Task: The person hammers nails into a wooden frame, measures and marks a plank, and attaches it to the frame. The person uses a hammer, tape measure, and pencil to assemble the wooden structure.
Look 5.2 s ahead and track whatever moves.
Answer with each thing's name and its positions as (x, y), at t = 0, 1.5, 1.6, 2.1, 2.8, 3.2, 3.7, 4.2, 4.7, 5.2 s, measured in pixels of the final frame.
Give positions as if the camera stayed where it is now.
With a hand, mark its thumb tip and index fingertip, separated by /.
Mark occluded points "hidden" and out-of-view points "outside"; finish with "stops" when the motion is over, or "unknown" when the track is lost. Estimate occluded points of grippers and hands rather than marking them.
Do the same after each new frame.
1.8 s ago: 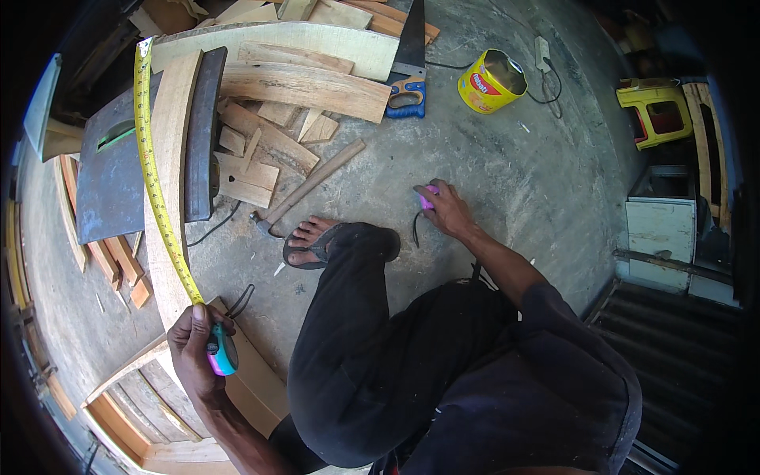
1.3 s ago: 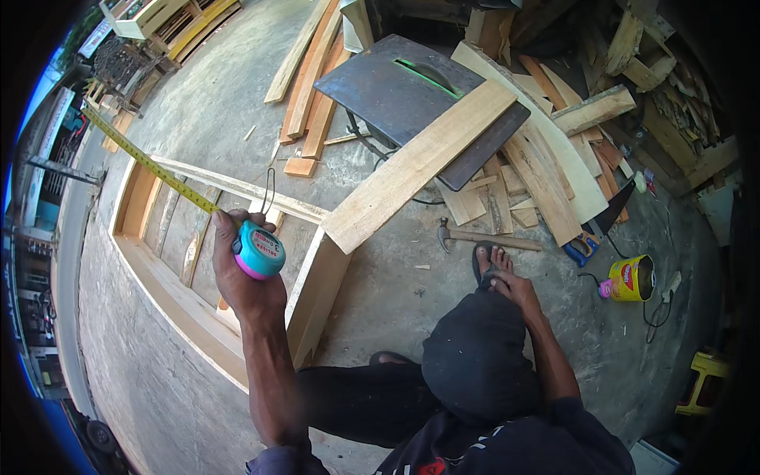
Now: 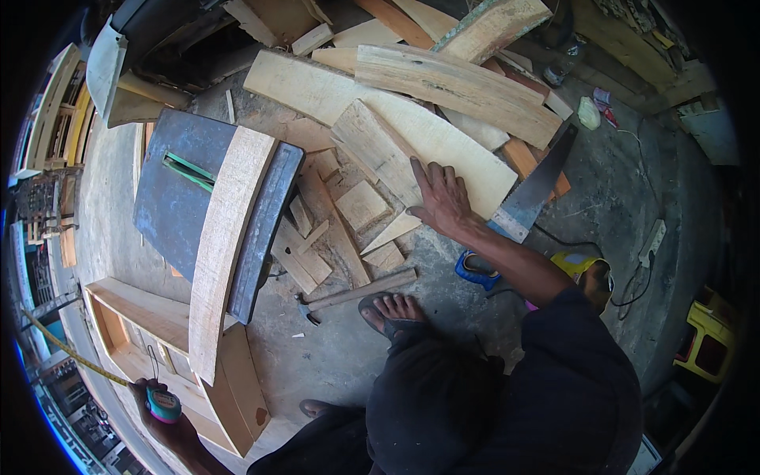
teal and pink tape measure: (163, 405) (212, 324) (211, 325) (217, 370) (222, 405) (232, 383) stops
long light wooden plank: (222, 243) (222, 243) (222, 243) (222, 243) (237, 260) (233, 259) (240, 248) stops
dark pencil: hidden (381, 172) (361, 177) (263, 275) (268, 247) (242, 260) (190, 288) (180, 319) (206, 282) (209, 282)
short weathered scrap board: (380, 148) (429, 79) stops
left hand: (134, 391)/(144, 380) (222, 282)/(227, 293) (222, 280)/(226, 293) (219, 334)/(221, 340) (221, 374)/(222, 370) (229, 353)/(231, 348) stops
right hand: (417, 206)/(417, 169) (395, 182)/(389, 175) (373, 190)/(364, 179) (274, 266)/(238, 248) (279, 241)/(243, 226) (217, 277)/(239, 264) (196, 318)/(220, 300) (175, 342)/(191, 323) (209, 313)/(219, 301) (212, 313)/(221, 301)

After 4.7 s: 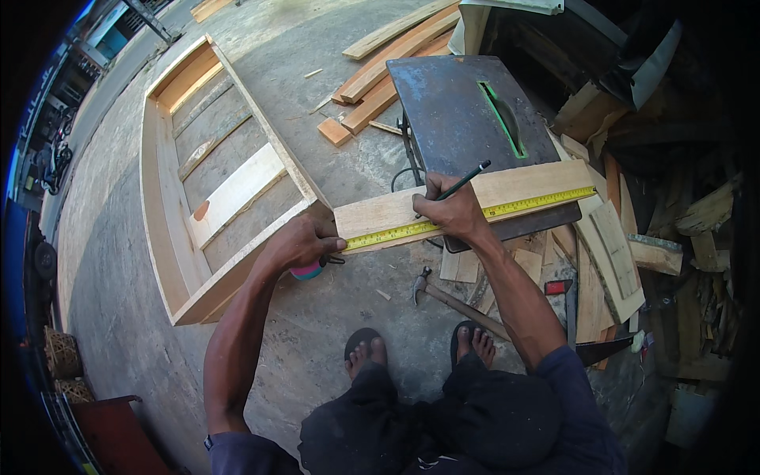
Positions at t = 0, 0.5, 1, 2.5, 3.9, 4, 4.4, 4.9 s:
teal and pink tape measure: (306, 270) (305, 269) (315, 313) (452, 323) stops
dark pencil: (456, 188) (456, 190) (567, 265) (497, 291) (406, 251) (404, 252) (400, 253) (407, 253)
try square with red handle: (568, 297) (568, 297) (568, 297) (430, 219) (388, 207) stops
left hand: (343, 246)/(337, 244) (343, 246)/(337, 245) (346, 291)/(332, 296) (375, 216)/(368, 190) (381, 266)/(382, 179) (379, 261)/(378, 177) (378, 250)/(373, 181) (376, 249)/(387, 186)
right hand: (413, 202)/(435, 208) (415, 205)/(435, 210) (537, 247)/(525, 263) (466, 316)/(474, 307) (389, 276)/(400, 266) (387, 275)/(398, 265) (383, 273)/(394, 263) (389, 278)/(400, 265)

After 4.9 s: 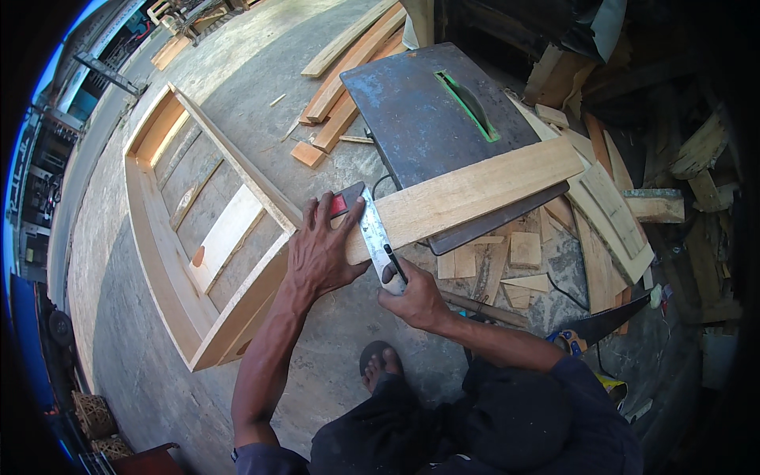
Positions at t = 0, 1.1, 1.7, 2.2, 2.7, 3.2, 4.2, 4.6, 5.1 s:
long light wooden plank: (449, 199) (465, 192) (462, 202) (470, 196) (329, 171) (378, 208) (447, 201) (444, 188) (436, 179)
dark pencil: (395, 264) (417, 220) (465, 295) (510, 249) (540, 215) (539, 196) (533, 158) (534, 153) (528, 150)
try square with red handle: (372, 223) (380, 235) (386, 225) (584, 289) (581, 296) (581, 296) hidden hidden hidden
left hand: (365, 266)/(361, 201) (364, 266)/(371, 209) (370, 257)/(344, 206) (411, 216)/(379, 238) (350, 221)/(347, 203) (439, 215)/(428, 212) (356, 194)/(337, 227) (340, 172)/(320, 216) (339, 159)/(320, 200)
right hand: (382, 292)/(390, 277) (385, 217)/(390, 211) (439, 282)/(427, 280) (590, 324)/(587, 327) (520, 190)/(512, 183) (526, 199)/(520, 199) (528, 145)/(533, 141) (527, 137)/(532, 137) (523, 134)/(528, 138)

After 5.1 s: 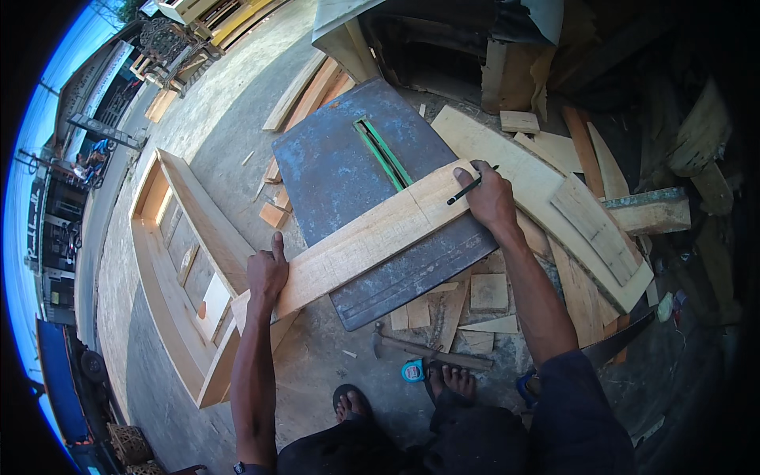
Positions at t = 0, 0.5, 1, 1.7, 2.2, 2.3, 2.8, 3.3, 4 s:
long light wooden plank: (365, 241) (362, 236) (361, 232) (358, 225) (353, 220) (356, 218) (352, 213) (349, 210) (345, 207)
dark pencil: (471, 185) (469, 181) (467, 176) (458, 172) (451, 166) (449, 165) (446, 161) (443, 156) (437, 149)
left hand: (279, 233)/(276, 267) (278, 229)/(274, 261) (278, 225)/(273, 259) (274, 222)/(268, 252) (272, 217)/(265, 247) (270, 216)/(263, 246) (270, 213)/(264, 244) (269, 210)/(264, 238) (268, 204)/(263, 233)
right hand: (459, 170)/(474, 168) (457, 167)/(469, 166) (453, 163)/(468, 160) (448, 158)/(461, 158) (442, 155)/(456, 155) (442, 154)/(455, 152) (437, 150)/(452, 149) (435, 146)/(448, 149) (430, 138)/(442, 141)

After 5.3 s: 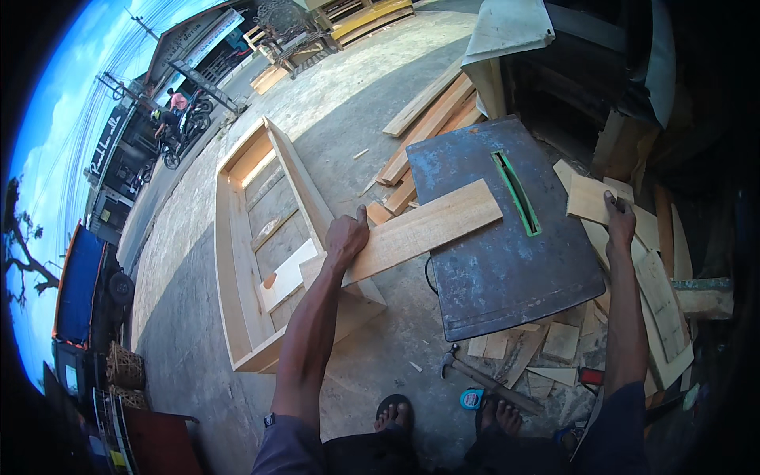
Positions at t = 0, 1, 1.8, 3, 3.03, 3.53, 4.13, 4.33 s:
long light wooden plank: (410, 235) (300, 309) (292, 309) (312, 296) (310, 295) (296, 295) stops
dark pencil: (617, 204) (402, 355) (526, 348) hidden hidden hidden hidden hidden
claw hammer with wooden handle: (484, 380) (484, 380) (498, 358) (191, 381) (202, 371) (162, 334) (201, 298) (209, 289)
short wooden offcut: (597, 199) hidden (506, 317) hidden hidden hidden hidden hidden
left hand: (362, 208)/(351, 231) (262, 292)/(265, 310) (268, 289)/(272, 303) (287, 273)/(294, 272) (286, 273)/(292, 272) (278, 275)/(286, 276) (272, 279)/(280, 281) (277, 284)/(284, 286)
right hand: (607, 193)/(611, 198) (390, 360)/(391, 347) (500, 373)/(503, 360) (175, 356)/(178, 347) (195, 354)/(197, 346) (166, 328)/(171, 310) (205, 298)/(212, 280) (213, 291)/(221, 272)

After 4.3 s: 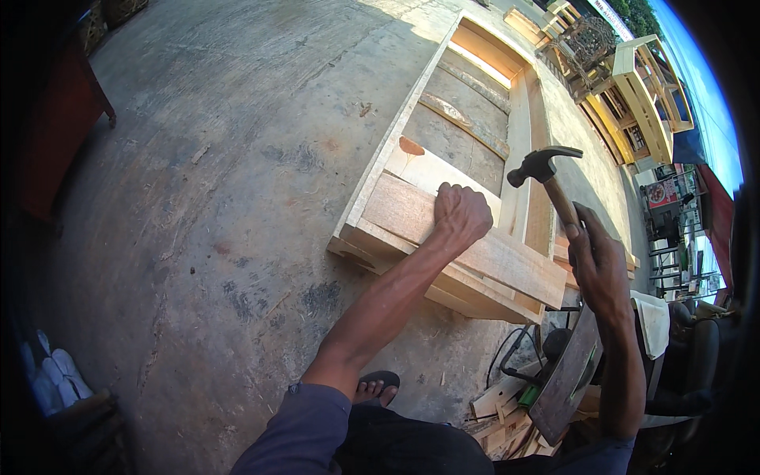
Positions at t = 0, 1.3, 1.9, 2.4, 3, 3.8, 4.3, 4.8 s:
long light wooden plank: (467, 240) (427, 240) (421, 237) (409, 230) (415, 235) (420, 241) (406, 236) (515, 286)
claw hammer with wooden handle: (560, 202) (548, 330) (539, 326) (532, 327) (538, 304) (527, 316) (524, 317) (526, 357)
left hand: (479, 209)/(473, 216) (413, 178)/(380, 181) (406, 174)/(375, 178) (393, 172)/(369, 171) (404, 177)/(373, 176) (373, 160)/(329, 162) (354, 151)/(320, 153) (485, 277)/(499, 257)
right hand: (572, 225)/(569, 208) (538, 338)/(539, 327) (527, 341)/(529, 330) (522, 339)/(526, 327) (520, 323)/(533, 306) (518, 332)/(527, 318) (513, 339)/(528, 321) (512, 371)/(509, 362)

